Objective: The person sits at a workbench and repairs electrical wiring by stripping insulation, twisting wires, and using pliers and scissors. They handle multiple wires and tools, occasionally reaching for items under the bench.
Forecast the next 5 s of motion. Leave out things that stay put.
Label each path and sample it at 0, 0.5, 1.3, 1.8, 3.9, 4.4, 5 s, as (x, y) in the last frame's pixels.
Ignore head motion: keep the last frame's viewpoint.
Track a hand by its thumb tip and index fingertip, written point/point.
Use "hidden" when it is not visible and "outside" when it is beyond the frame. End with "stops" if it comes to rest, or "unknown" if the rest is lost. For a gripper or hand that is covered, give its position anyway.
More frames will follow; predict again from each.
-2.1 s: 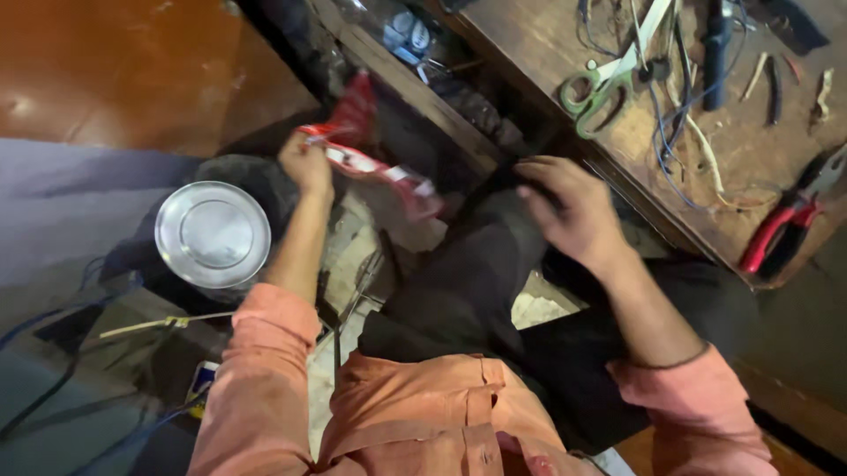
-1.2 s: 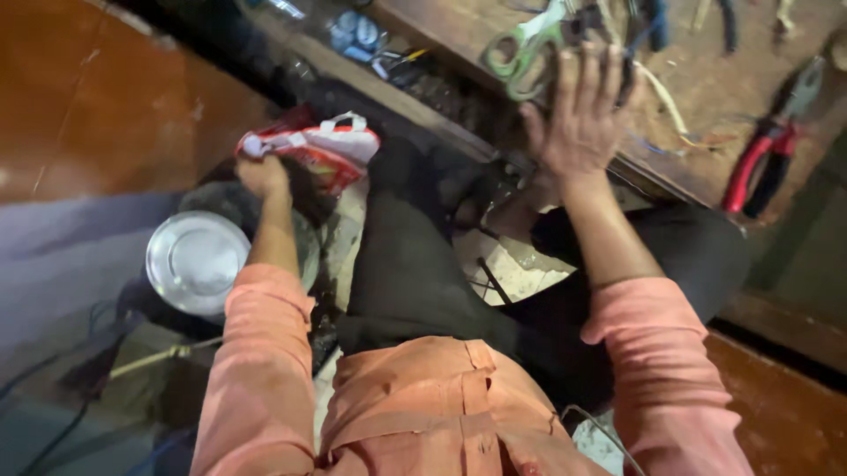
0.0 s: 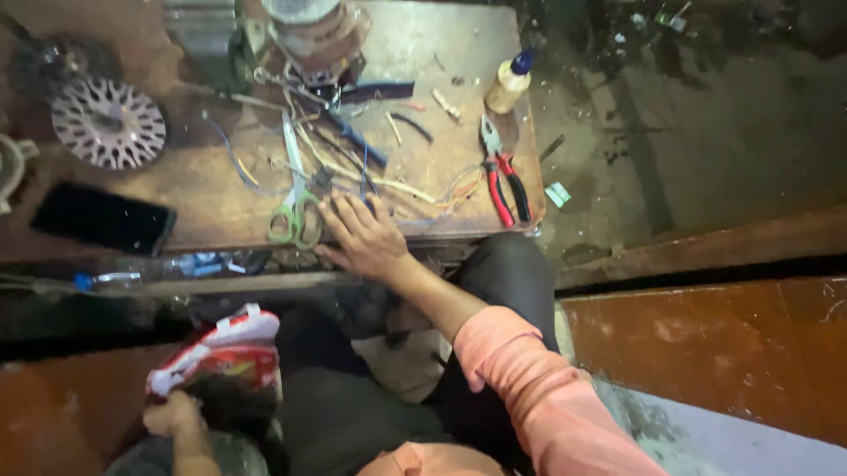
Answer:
red and white printed bag: (222, 360) (219, 349) (203, 339) (205, 334) hidden hidden hidden
left hand: (160, 361)/(147, 371) (172, 347)/(153, 356) (265, 312)/(258, 325) (267, 294)/(265, 304) (394, 219)/(360, 198) unknown
right hand: (318, 248)/(323, 201) (318, 244)/(324, 198) (313, 255)/(317, 200) (325, 240)/(325, 187) (385, 275)/(391, 232) unknown

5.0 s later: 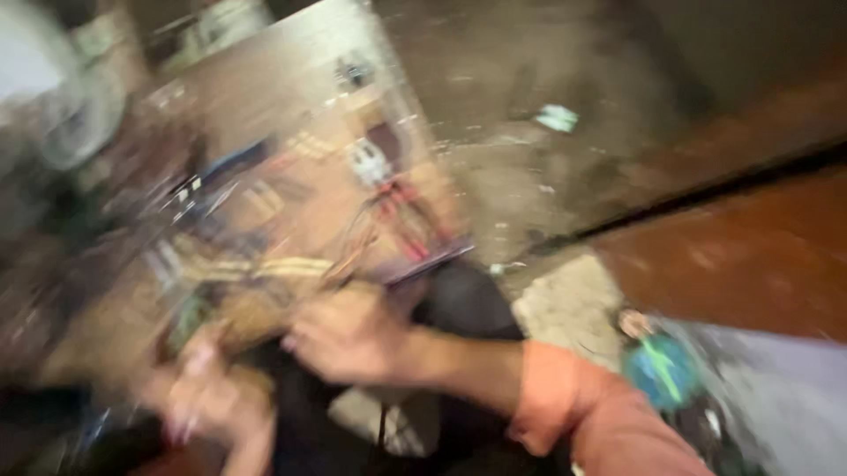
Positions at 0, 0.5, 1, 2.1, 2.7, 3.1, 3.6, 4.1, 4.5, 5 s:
bunch of thin blue wires with cream sleeves: (241, 311) (241, 311) (256, 273) (204, 170) (175, 205) (198, 256) (170, 264) (172, 282) (190, 277) (133, 373)
left hand: (200, 333)/(149, 327) (137, 399)/(112, 397) (174, 357)/(154, 351) (185, 336)/(161, 336) (215, 282)/(191, 251) (190, 263)/(212, 235) (173, 287)/(180, 262) (115, 307)/(125, 271) (139, 293)/(153, 269) (75, 378)/(107, 361)
right hand: (299, 348)/(305, 338) (307, 336)/(304, 323) (256, 242)/(259, 225) (223, 172)/(232, 167) (192, 213)/(202, 207) (220, 257)/(217, 252) (196, 254)/(192, 253) (207, 276)/(207, 275) (231, 286)/(230, 277) (212, 281)/(216, 277)

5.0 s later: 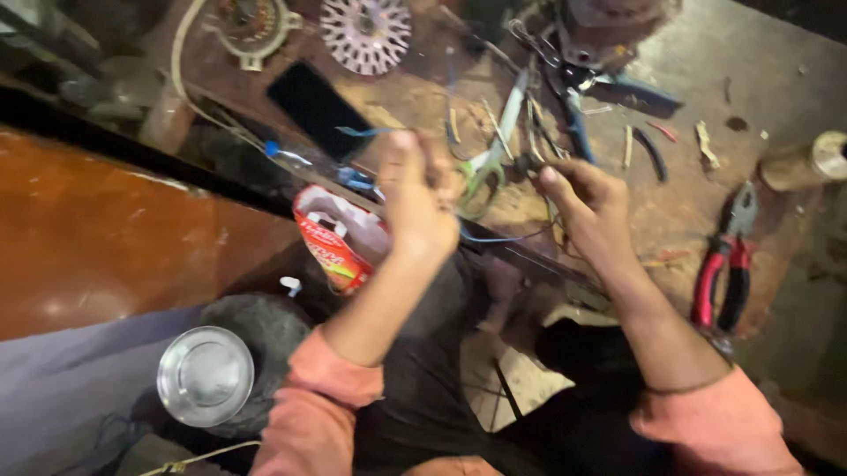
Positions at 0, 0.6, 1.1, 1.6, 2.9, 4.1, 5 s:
bunch of thin blue wires with cream sleeves: (417, 172) (443, 69) outside (439, 3) (481, 253) (474, 248) (472, 246)
cream cable with coloured wire ends: (591, 210) (591, 210) (591, 210) (591, 210) hidden (626, 180) (575, 206)
left hand: (401, 138)/(426, 148) (468, 75)/(445, 80) outside/(484, 2) outside (476, 192)/(489, 201) (472, 196)/(487, 208) (471, 199)/(487, 212)
right hand: (549, 175)/(542, 170) (543, 162)/(548, 149) (580, 140)/(582, 127) (591, 146)/(593, 136) (551, 183)/(559, 188) (665, 220)/(678, 214) (537, 188)/(546, 175)

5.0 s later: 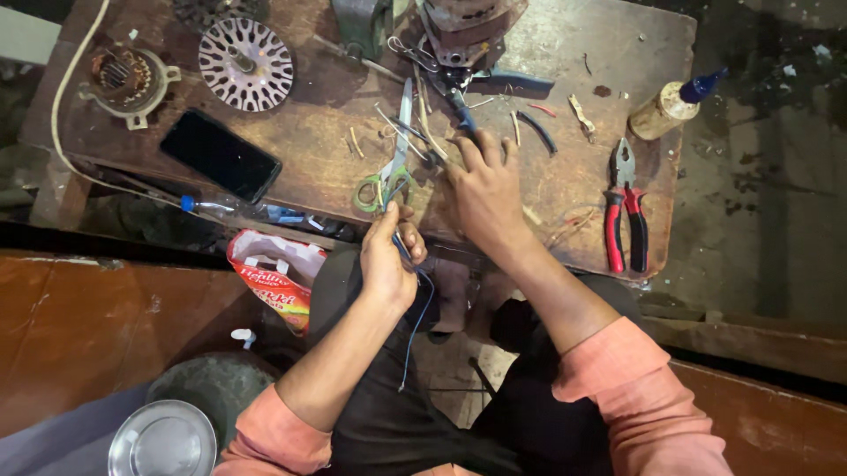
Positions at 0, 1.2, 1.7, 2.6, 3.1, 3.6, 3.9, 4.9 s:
red and white printed bag: (274, 275) (274, 275) (274, 275) (280, 272) (253, 291) (251, 291) (227, 293) (389, 358)
bunch of thin blue wires with cream sleeves: (401, 249) (378, 236) (230, 317) (273, 316) (257, 328) (246, 329) (240, 310) (386, 235)
small black component with two leads: (434, 157) (503, 128) (465, 156) (301, 260) hidden hidden hidden hidden
left hand: (390, 204)/(408, 214) (358, 200)/(374, 213) (186, 283)/(190, 286) (274, 305)/(266, 314) (254, 309)/(251, 315) (243, 314)/(234, 318) (229, 297)/(245, 285) (344, 256)/(319, 224)
right hand: (446, 181)/(451, 167) (530, 131)/(511, 106) (482, 157)/(473, 151) (305, 240)/(307, 251) (280, 262)/(286, 254) (272, 265)/(273, 259) (281, 261)/(280, 256) (433, 249)/(427, 238)

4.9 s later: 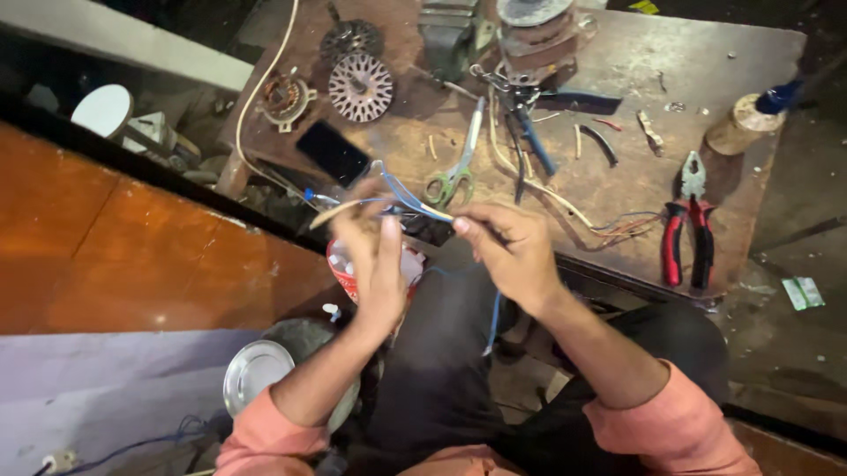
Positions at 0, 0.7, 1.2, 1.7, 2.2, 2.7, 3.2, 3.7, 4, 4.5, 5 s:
bunch of thin blue wires with cream sleeves: (423, 209) (485, 185) (447, 201) (517, 226) (428, 162) (484, 189) (460, 184) (457, 197) (459, 212) (450, 230) (457, 197)
left hand: (386, 216)/(374, 194) (422, 160)/(447, 131) (375, 146)/(392, 107) (479, 232)/(486, 201) (413, 142)/(436, 165) (458, 184)/(460, 223) (434, 179)/(447, 214) (433, 191)/(437, 226) (437, 202)/(440, 209) (445, 216)/(452, 217) (450, 192)/(447, 201)
right hand: (460, 224)/(458, 216) (510, 191)/(507, 177) (464, 230)/(459, 212) (495, 221)/(491, 195) (478, 221)/(476, 194) (538, 204)/(532, 181) (460, 229)/(470, 190) (455, 241)/(467, 197) (454, 239)/(461, 218) (462, 233)/(468, 208) (471, 212)/(485, 202)

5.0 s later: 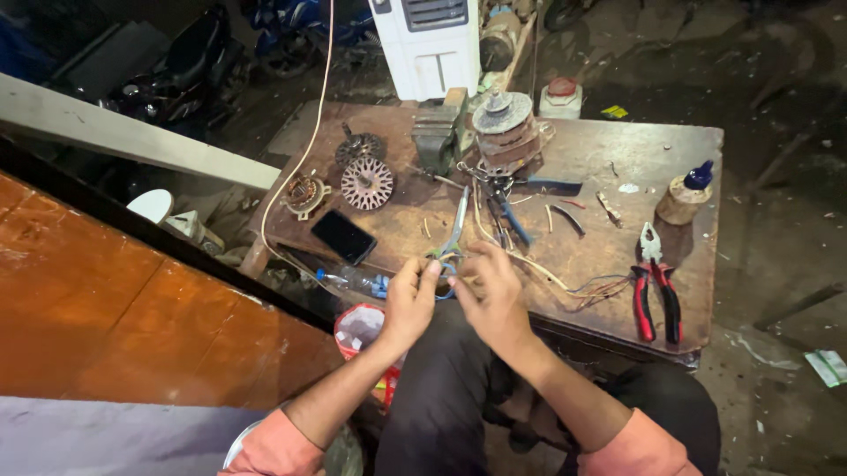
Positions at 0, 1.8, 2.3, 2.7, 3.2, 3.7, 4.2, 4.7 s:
bunch of thin blue wires with cream sleeves: (443, 268) (489, 272) (479, 275) (483, 270) (485, 264) (459, 213) (456, 200) (453, 197)
left hand: (438, 265)/(436, 273) (475, 279)/(485, 282) (469, 278)/(479, 281) (468, 280)/(476, 284) (467, 289)/(471, 286) (465, 242)/(459, 234) (458, 222)/(459, 223) (456, 223)/(458, 216)

